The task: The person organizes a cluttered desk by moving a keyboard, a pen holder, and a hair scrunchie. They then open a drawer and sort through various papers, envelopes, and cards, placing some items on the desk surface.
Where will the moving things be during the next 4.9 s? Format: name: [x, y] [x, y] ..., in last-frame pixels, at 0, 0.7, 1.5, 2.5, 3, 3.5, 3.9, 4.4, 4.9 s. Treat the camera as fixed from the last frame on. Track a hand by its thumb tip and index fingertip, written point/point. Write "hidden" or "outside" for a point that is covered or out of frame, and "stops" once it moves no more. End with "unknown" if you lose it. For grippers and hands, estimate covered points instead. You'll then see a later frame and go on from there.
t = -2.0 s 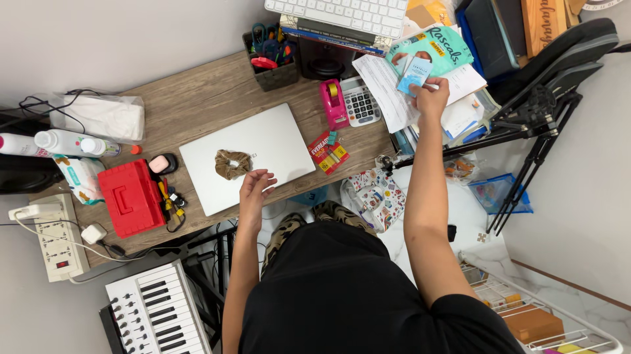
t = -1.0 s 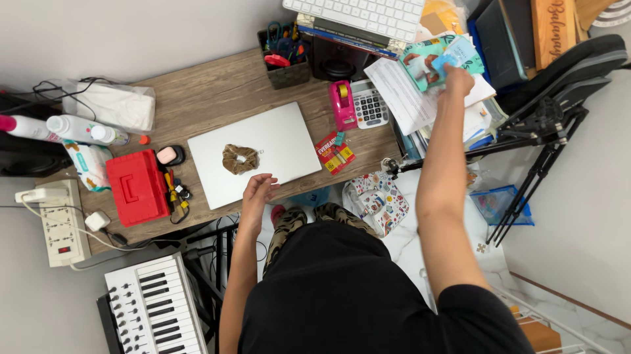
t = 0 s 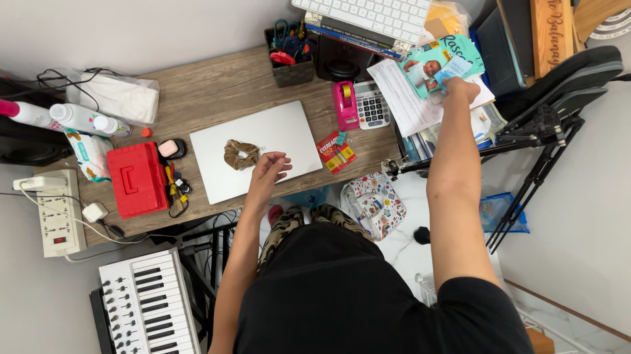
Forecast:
teal Rascals diaper pack: [441, 63] [438, 57] [432, 63] [355, 264] outside outside outside outside outside
small blue and white sachet: [453, 71] [441, 91] [454, 48] hidden outside outside outside outside outside
left hand: [281, 160]/[285, 157] [313, 136]/[318, 134] [285, 132]/[289, 130] [325, 293]/[326, 257] outside outside outside outside outside
right hand: [444, 80]/[455, 83] [447, 97]/[456, 94] [438, 66]/[449, 67] [365, 289]/[367, 287] outside outside outside outside [380, 320]/[383, 316]

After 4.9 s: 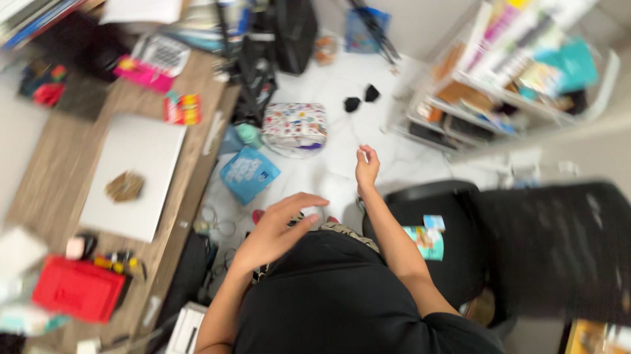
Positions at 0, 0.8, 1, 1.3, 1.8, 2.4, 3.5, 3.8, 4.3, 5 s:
pink tape dispenser: [144, 75] [144, 75] [144, 75] [144, 75] outside outside outside outside outside [206, 21]
silver laptop: [133, 177] [133, 177] [133, 177] [133, 177] [133, 177] [133, 177] [133, 177] [133, 177] [123, 84] [122, 102]
left hand: [315, 219]/[325, 204] [123, 90]/[95, 69] [106, 63]/[84, 44] [86, 37]/[68, 23] [94, 14]/[83, 7] [130, 24]/[135, 20] [150, 68]/[159, 65] [155, 69]/[164, 68] [157, 143]/[153, 170] [140, 153]/[128, 170]
right hand: [360, 151]/[360, 147] [215, 35]/[212, 23] [186, 11]/outside outside outside [168, 1]/outside [218, 27]/[224, 10] [206, 19]/[211, 0] [190, 28]/[179, 11] [175, 79]/[158, 48]

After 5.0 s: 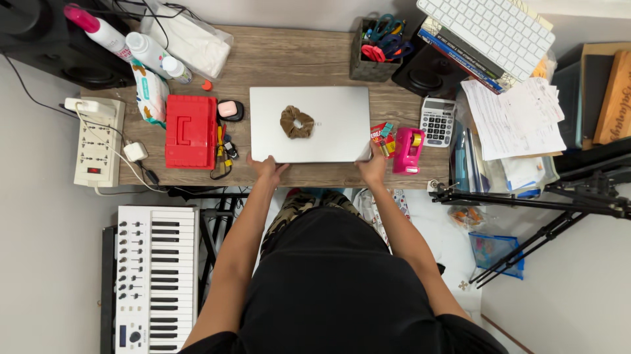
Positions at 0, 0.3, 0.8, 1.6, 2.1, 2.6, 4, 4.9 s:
silver laptop: [310, 124] [310, 114] stops
wooden desk drawer: hidden hidden hidden hidden [249, 219] [243, 257] stops
white envelope with red round logo: hidden hidden hidden hidden [281, 217] [281, 217] [267, 244] [252, 230]
left hand: [272, 158]/[250, 151] [266, 146]/[246, 140] [254, 171]/[256, 167] [238, 179]/[239, 174] [237, 186]/[241, 182] [251, 202]/[262, 206] [257, 255]/[256, 248] [241, 255]/[239, 246]
right hand: [354, 162]/[372, 139] [349, 150]/[366, 131] [277, 190]/[276, 187] [260, 190]/[259, 183] [256, 228]/[254, 229] [280, 212]/[271, 214] [277, 240]/[275, 233] [279, 228]/[280, 222]

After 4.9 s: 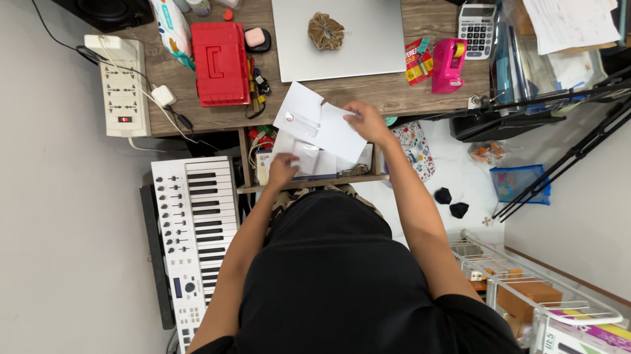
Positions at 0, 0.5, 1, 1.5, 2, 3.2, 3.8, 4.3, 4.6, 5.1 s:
white envelope with red round logo: [320, 123] [324, 109] [336, 98] [338, 108] [353, 64] [374, 53] stops
small red-bordered folded card: [314, 159] [314, 159] [314, 159] [314, 159] [314, 159] [319, 114] [377, 66] stops
white envelope with blue stripe: hidden [301, 160] [301, 160] [301, 160] [301, 160] [301, 160] [305, 163] [306, 148] [312, 138] [319, 131]
left hand: [300, 164]/[297, 155] [289, 122]/[286, 113] [325, 161]/[347, 158] [324, 136]/[323, 113] [307, 136]/[299, 126] [296, 107]/[289, 103] [284, 165]/[286, 150] [286, 152]/[286, 145] [290, 139]/[291, 134] [307, 131]/[298, 117]
right hand: [345, 119]/[344, 115] [352, 100]/[348, 92] [346, 97]/[352, 97] [353, 100]/[349, 103] [364, 79]/[372, 65] [325, 119]/[322, 99] [376, 74]/[396, 56] [374, 78]/[402, 52] [333, 120]/[330, 97] [335, 124]/[325, 124]

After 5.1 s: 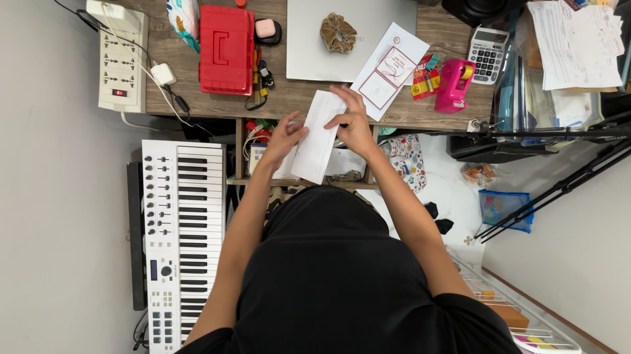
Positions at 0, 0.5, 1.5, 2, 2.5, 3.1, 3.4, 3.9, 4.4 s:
white envelope with blue stripe: [318, 137] [310, 117] [331, 109] [321, 131] [318, 127] [382, 75] [381, 73] [382, 68] [382, 68]
pastel striped thank-you card: hidden hidden [296, 149] [289, 147] [295, 153] [299, 123] [300, 115] [306, 109] [317, 75]
left hand: [307, 130]/[300, 113] [299, 122]/[295, 114] [286, 155]/[275, 133] [276, 157]/[275, 135] [281, 162]/[279, 159] [274, 132]/[283, 121] [284, 128]/[283, 105] [289, 121]/[288, 100] [282, 136]/[278, 124]
right hand: [336, 130]/[326, 128] [325, 132]/[323, 124] [343, 124]/[341, 120] [341, 134]/[336, 137] [340, 124]/[339, 122] [389, 84]/[396, 76] [383, 88]/[389, 80] [355, 105]/[352, 102] [340, 88]/[339, 84]

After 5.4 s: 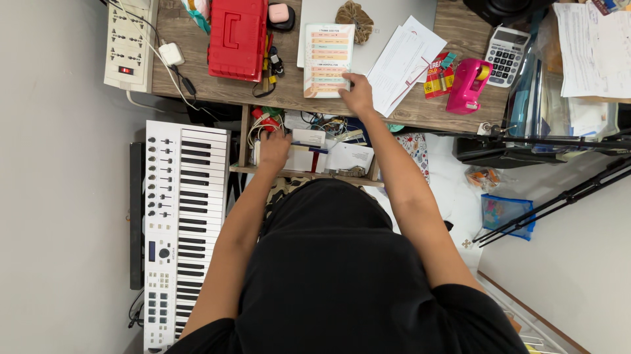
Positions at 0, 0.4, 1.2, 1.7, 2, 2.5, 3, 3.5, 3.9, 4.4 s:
stack of cream, red and blue envelopes: [294, 156] [298, 144] [318, 113] [312, 112] [312, 111] [323, 131] [322, 131] [309, 114] [317, 112] [325, 110]
white receipt with blue band: hidden hidden [333, 99] [348, 133] [342, 130] [344, 99] [329, 125] [356, 106] [392, 78] [386, 78]
left hand: [286, 157]/[287, 140] [288, 150]/[282, 138] [312, 121]/[302, 103] [305, 118]/[291, 89] [305, 118]/[296, 94] [308, 120]/[313, 114] [313, 130]/[314, 130] [303, 121]/[304, 109] [308, 120]/[309, 108] [317, 118]/[314, 103]
right hand: [340, 90]/[345, 74] [344, 95]/[349, 84] [335, 118]/[345, 100] [357, 124]/[358, 125] [357, 122]/[350, 121] [351, 109]/[372, 90] [337, 127]/[343, 104] [358, 121]/[354, 116] [378, 94]/[391, 95] [370, 86]/[389, 81]

